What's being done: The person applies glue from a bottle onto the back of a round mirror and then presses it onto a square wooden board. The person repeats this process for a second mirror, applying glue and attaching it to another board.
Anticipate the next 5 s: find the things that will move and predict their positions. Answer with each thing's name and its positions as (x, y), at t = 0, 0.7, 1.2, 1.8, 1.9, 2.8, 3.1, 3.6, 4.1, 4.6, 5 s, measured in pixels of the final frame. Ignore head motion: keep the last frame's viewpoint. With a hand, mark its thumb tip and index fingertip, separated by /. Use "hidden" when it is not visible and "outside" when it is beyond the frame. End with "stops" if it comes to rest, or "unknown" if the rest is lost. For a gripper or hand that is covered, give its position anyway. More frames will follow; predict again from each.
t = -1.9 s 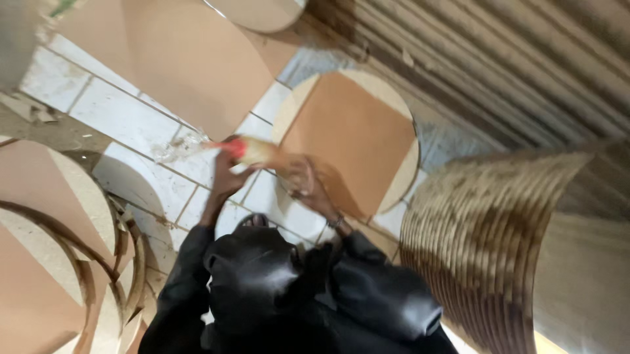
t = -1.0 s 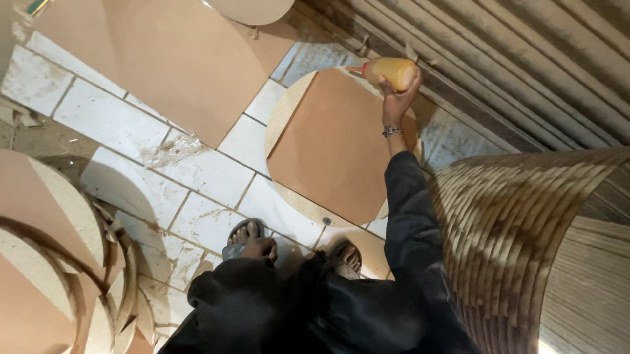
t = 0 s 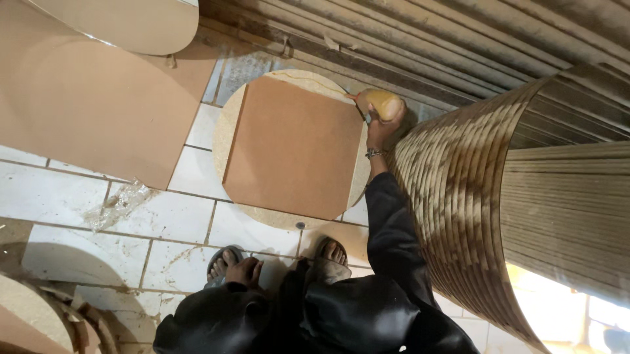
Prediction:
yellow glue bottle with red nozzle: (379, 104) (286, 99) (259, 97) (256, 152) (255, 155) (308, 173) (306, 203) (314, 213) (359, 231) (298, 206) (343, 223)
right hand: (368, 94)/(404, 84) (278, 97)/(299, 78) (241, 97)/(269, 69) (248, 159)/(263, 132) (249, 160)/(263, 132) (313, 167)/(315, 162) (310, 204)/(320, 190) (308, 215)/(317, 201) (357, 236)/(370, 223) (294, 210)/(306, 195) (342, 228)/(355, 212)

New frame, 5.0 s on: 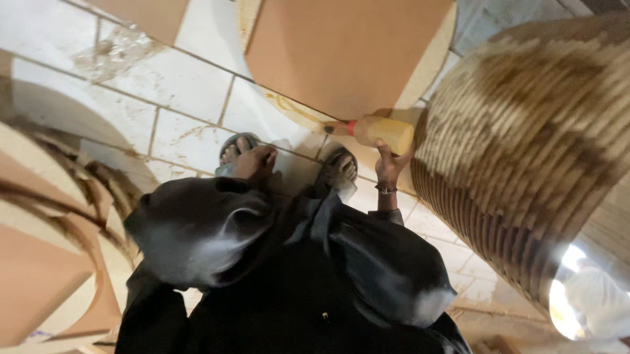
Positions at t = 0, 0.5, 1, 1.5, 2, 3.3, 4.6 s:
yellow glue bottle with red nozzle: (382, 133) (413, 149) (474, 78) (463, 82) (428, 151) (432, 143) (180, 30)
left hand: (278, 151)/(278, 147) (277, 151)/(277, 147) (274, 152)/(273, 150) (273, 154)/(272, 150) (276, 151)/(274, 147) (275, 150)/(272, 149) (218, 31)/(175, 3)
right hand: (380, 138)/(400, 123) (411, 152)/(433, 146) (475, 71)/(502, 79) (462, 75)/(496, 83) (423, 149)/(448, 153) (427, 141)/(457, 149) (229, 6)/(224, 13)

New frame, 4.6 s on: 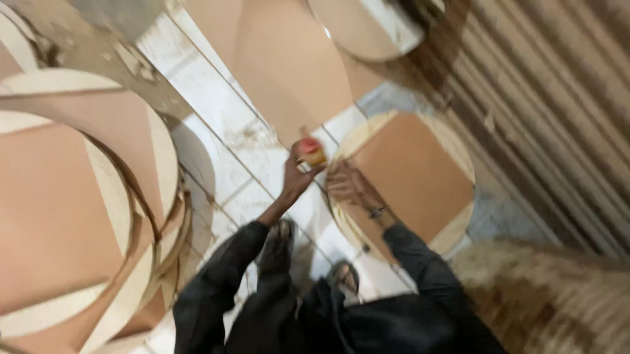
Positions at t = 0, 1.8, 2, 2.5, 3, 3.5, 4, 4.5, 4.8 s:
yellow glue bottle with red nozzle: (311, 153) (241, 167) stops
round mirror: (372, 20) (419, 113) (398, 171) (398, 199) (401, 190) (393, 188) (400, 188) stops
left hand: (327, 163)/(310, 140) (287, 110)/(292, 119) (324, 163)/(317, 167) (337, 188)/(314, 187) (341, 184)/(321, 179) (355, 159)/(339, 132) (360, 160)/(353, 146) stops
right hand: (342, 155)/(331, 156) (474, 196)/(471, 201) (450, 243)/(452, 238) (444, 250)/(439, 253) (448, 235)/(442, 248) (432, 246)/(437, 265) (441, 242)/(440, 261) (442, 244)/(452, 253) (443, 245)/(452, 245)

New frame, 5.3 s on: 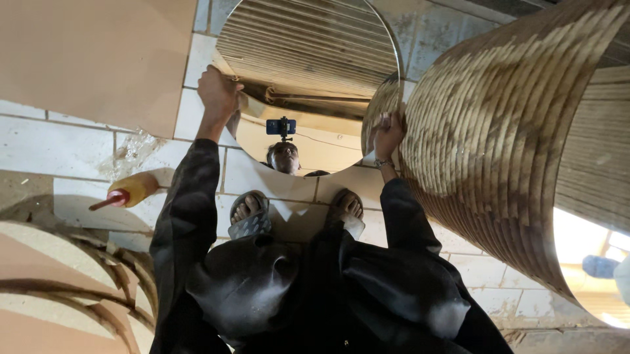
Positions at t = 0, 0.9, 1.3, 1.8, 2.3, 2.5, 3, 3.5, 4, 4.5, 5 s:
round mirror: (306, 83) (307, 81) (308, 79) (305, 78) (307, 76) (307, 78) (308, 79) (308, 71) (310, 68) (307, 75) (305, 76)
left hand: (249, 81)/(222, 69) (256, 68)/(219, 38) (256, 67)/(216, 35) (255, 92)/(222, 82) (252, 93)/(221, 83) (246, 97)/(212, 76) (306, 169)/(313, 152) (316, 159)/(320, 146) (313, 160)/(320, 148) (287, 151)/(299, 135) (283, 149)/(299, 135)
right hand: (390, 105)/(392, 91) (387, 120)/(384, 119) (382, 119)/(388, 107) (375, 97)/(388, 96) (378, 97)/(400, 82) (373, 93)/(404, 70) (319, 1)/outside outside outside outside outside

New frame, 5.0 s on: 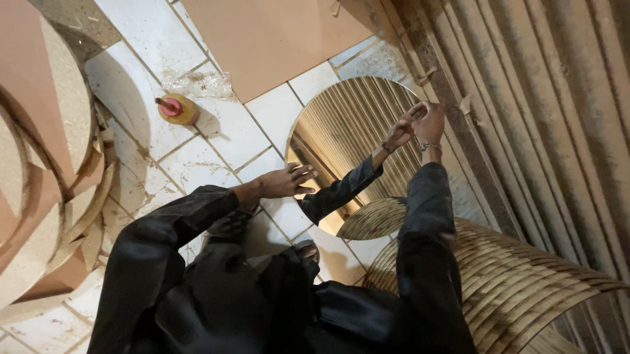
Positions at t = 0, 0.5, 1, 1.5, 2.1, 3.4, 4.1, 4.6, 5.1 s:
left hand: (299, 188)/(321, 189) (309, 216)/(326, 210) (310, 211)/(327, 208) (300, 178)/(321, 178) (287, 187)/(315, 180) (313, 203)/(321, 193) (340, 124)/(326, 80) (340, 117)/(329, 75) (342, 117)/(330, 74)
right hand: (401, 114)/(416, 100) (401, 115)/(429, 101) (399, 117)/(428, 107) (388, 105)/(406, 94) (391, 107)/(421, 84) (405, 149)/(427, 140) (397, 221)/(413, 217) (387, 227)/(402, 225) (386, 229)/(399, 225)

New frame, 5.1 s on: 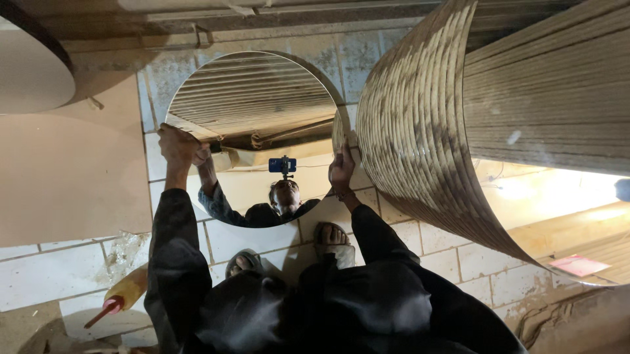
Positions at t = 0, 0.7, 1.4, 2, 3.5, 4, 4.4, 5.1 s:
left hand: (208, 130)/(158, 123) (207, 144)/(167, 149) (205, 143)/(166, 145) (221, 192)/(194, 189) (271, 207)/(277, 193) (275, 203)/(274, 189) (274, 205)/(273, 189) (97, 347)/outside
right hand: (339, 142)/(343, 126) (339, 118)/(342, 107) (344, 114)/(343, 115) (317, 194)/(322, 174) (223, 57)/(230, 46) (218, 63)/(205, 40) (217, 57)/(209, 45) (175, 131)/(168, 133)

